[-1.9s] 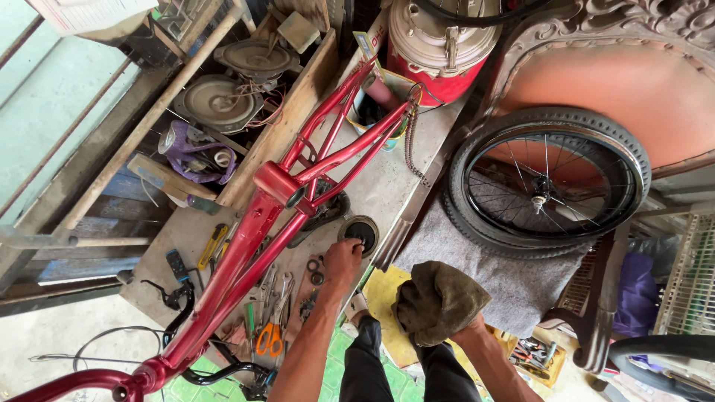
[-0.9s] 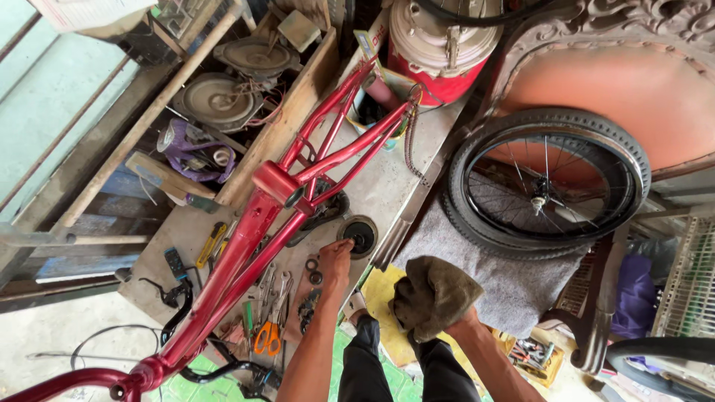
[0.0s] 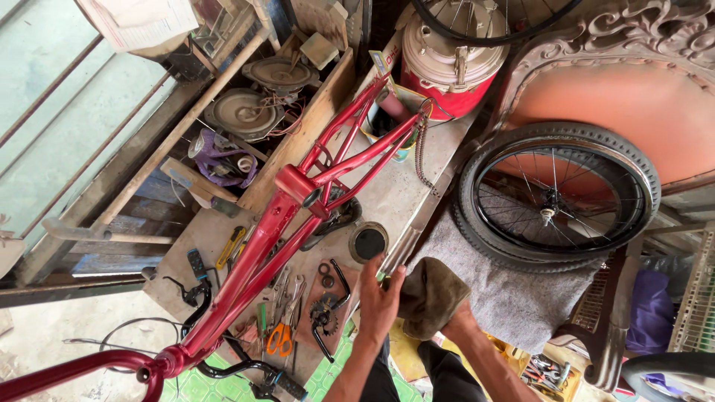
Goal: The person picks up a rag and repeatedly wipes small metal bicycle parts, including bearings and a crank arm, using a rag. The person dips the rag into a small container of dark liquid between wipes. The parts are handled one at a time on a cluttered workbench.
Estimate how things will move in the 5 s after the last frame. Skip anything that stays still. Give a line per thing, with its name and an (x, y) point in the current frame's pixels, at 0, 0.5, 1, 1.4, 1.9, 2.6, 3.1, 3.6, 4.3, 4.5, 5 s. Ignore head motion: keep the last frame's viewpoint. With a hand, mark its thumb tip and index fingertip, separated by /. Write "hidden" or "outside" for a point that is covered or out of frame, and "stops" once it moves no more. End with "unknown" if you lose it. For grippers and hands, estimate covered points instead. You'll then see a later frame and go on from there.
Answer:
dirty olive-brown rag: (431, 296) (436, 297) (430, 305) (427, 315) (446, 313) (450, 320) (458, 320) (453, 328) (449, 331) (445, 323) (443, 301)
left hand: (402, 272)/(397, 266) (428, 281)/(426, 287) (416, 284)/(424, 287) (415, 289)/(421, 292) (429, 309)/(433, 301) (430, 296)/(435, 306) (436, 309)/(441, 311) (438, 310)/(437, 308) (425, 301)/(427, 308) (427, 299)/(428, 305) (413, 272)/(420, 284)
right hand: (441, 280)/(432, 276) (426, 285)/(426, 270) (424, 296)/(417, 271) (423, 299)/(421, 291) (448, 298)/(439, 291) (441, 305)/(438, 289) (460, 300)/(450, 295) (445, 311)/(441, 299) (451, 314)/(440, 297) (445, 304)/(433, 292) (450, 279)/(439, 271)

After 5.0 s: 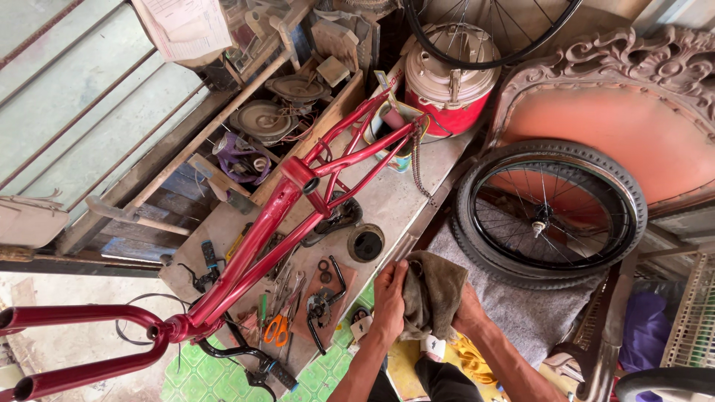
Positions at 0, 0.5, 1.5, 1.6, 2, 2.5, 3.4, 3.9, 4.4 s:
dirty olive-brown rag: (431, 294) (433, 257) (425, 294) (421, 298) (440, 307) (443, 308) (449, 341) stops
small metal bearing ring: hidden (413, 237) (383, 267) (362, 274) (319, 282) (317, 286) stops
left hand: (403, 262)/(409, 274) (410, 237)/(414, 245) (384, 270)/(385, 268) (361, 269)/(362, 273) (320, 280)/(316, 280) (318, 285)/(313, 281) (368, 256)/(368, 259) stops
right hand: (440, 275)/(431, 270) (445, 234)/(426, 235) (439, 269)/(434, 264) (438, 274)/(432, 270) (451, 287)/(446, 285) (456, 290)/(453, 288) (470, 327)/(465, 322) stops

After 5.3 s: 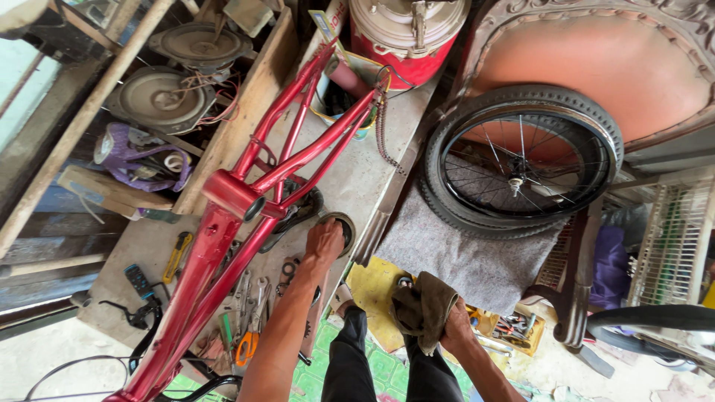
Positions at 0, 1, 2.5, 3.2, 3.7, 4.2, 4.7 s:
dirty olive-brown rag: (422, 308) (406, 295) (396, 272) (388, 282) (400, 288) (404, 283) (395, 288)
left hand: (339, 231)/(336, 230) (343, 238)/(339, 231) (373, 267)/(375, 275) (376, 264)/(387, 262) (385, 267)/(389, 268) (386, 264)/(391, 264) (376, 273)/(386, 276)
right hand: (438, 293)/(433, 287) (419, 278)/(410, 273) (403, 252)/(386, 238) (397, 260)/(388, 256) (400, 264)/(395, 259) (410, 262)/(399, 252) (404, 269)/(392, 259)

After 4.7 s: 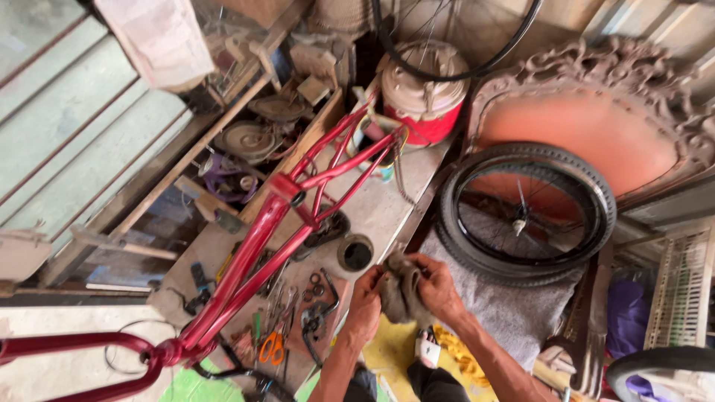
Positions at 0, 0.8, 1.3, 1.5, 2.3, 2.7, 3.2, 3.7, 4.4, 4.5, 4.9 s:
dirty olive-brown rag: (401, 288) (386, 290) (388, 298) (393, 289) (389, 287) (398, 290) (397, 299) (398, 298) (400, 301) stops
left hand: (386, 273)/(394, 277) (373, 265)/(371, 282) (373, 268)/(371, 284) (369, 272)/(378, 281) (364, 270)/(364, 273) (380, 281)/(381, 282) (383, 281)/(383, 285) (380, 277)/(381, 285) (377, 280)/(385, 281) (380, 282)/(388, 283) (388, 280)/(397, 283)
right hand: (409, 272)/(400, 264) (392, 271)/(383, 269) (391, 278)/(379, 273) (407, 269)/(398, 268) (404, 274)/(394, 266) (417, 273)/(419, 270) (399, 281)/(391, 272) (402, 285)/(395, 263) (404, 286)/(394, 274) (404, 285)/(395, 278) (414, 297)/(398, 278)

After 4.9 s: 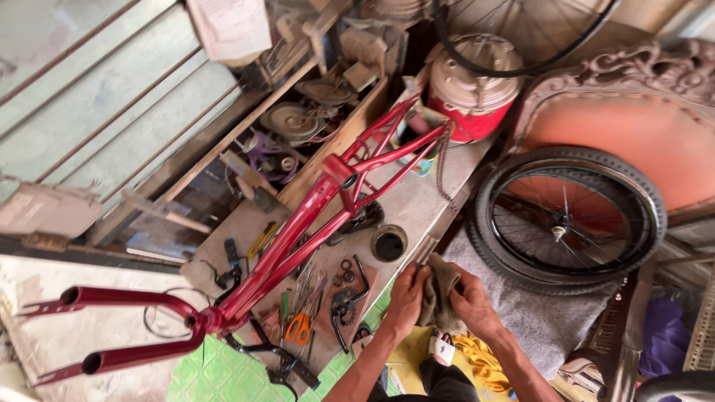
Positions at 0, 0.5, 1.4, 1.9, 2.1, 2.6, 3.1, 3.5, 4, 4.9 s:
dirty olive-brown rag: (439, 293) (436, 298) (438, 294) (427, 315) (431, 311) (427, 308) (438, 307) (438, 315) (457, 323) (462, 345)
small metal bearing ring: hidden hidden hidden hidden hidden hidden (425, 296) (421, 297) (342, 282) (352, 271)
left hand: (426, 269)/(434, 274) (427, 281)/(431, 290) (441, 311)/(436, 297) (431, 294)/(434, 310) (428, 297)/(433, 304) (413, 294)/(421, 295) (428, 300)/(423, 297) (420, 303)/(420, 299) (338, 284)/(335, 283) (351, 266)/(350, 265)
right hand: (451, 289)/(435, 269) (453, 292)/(439, 274) (449, 284)/(445, 266) (438, 287)/(433, 288) (440, 289)/(439, 285) (443, 284)/(430, 284) (441, 295)/(431, 291) (448, 297)/(436, 294) (476, 306)/(466, 302) (482, 331)/(470, 328)

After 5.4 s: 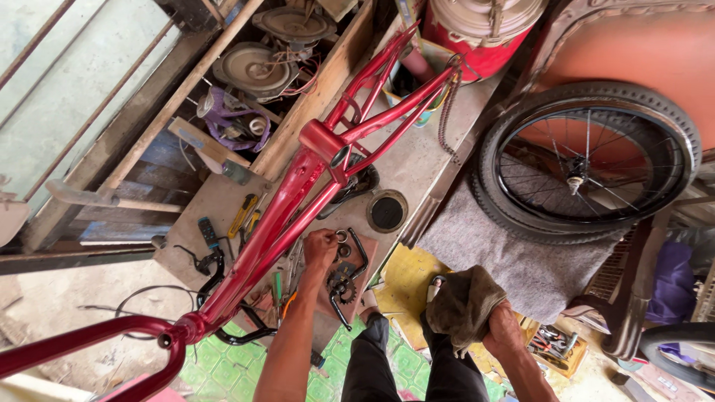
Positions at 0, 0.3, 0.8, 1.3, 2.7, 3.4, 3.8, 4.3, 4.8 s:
dirty olive-brown rag: (465, 305) (458, 302) (439, 300) (447, 301) (469, 322) (464, 319) (457, 316) (432, 267) (440, 263)
small metal bearing ring: (341, 237) (326, 257) (333, 259) stops
left hand: (339, 233)/(336, 230) (321, 259)/(320, 256) (316, 293)/(317, 296) (321, 296)/(312, 292) (376, 224)/(377, 225) (381, 219)/(375, 220) (379, 221)/(372, 221) (380, 220)/(379, 222) (415, 256)/(421, 252)
right hand: (486, 291)/(475, 285) (476, 288)/(466, 283) (454, 282)/(444, 279) (465, 285)/(453, 279) (492, 311)/(477, 310) (479, 307)/(468, 307) (475, 300)/(462, 299) (451, 255)/(440, 248) (465, 259)/(449, 248)

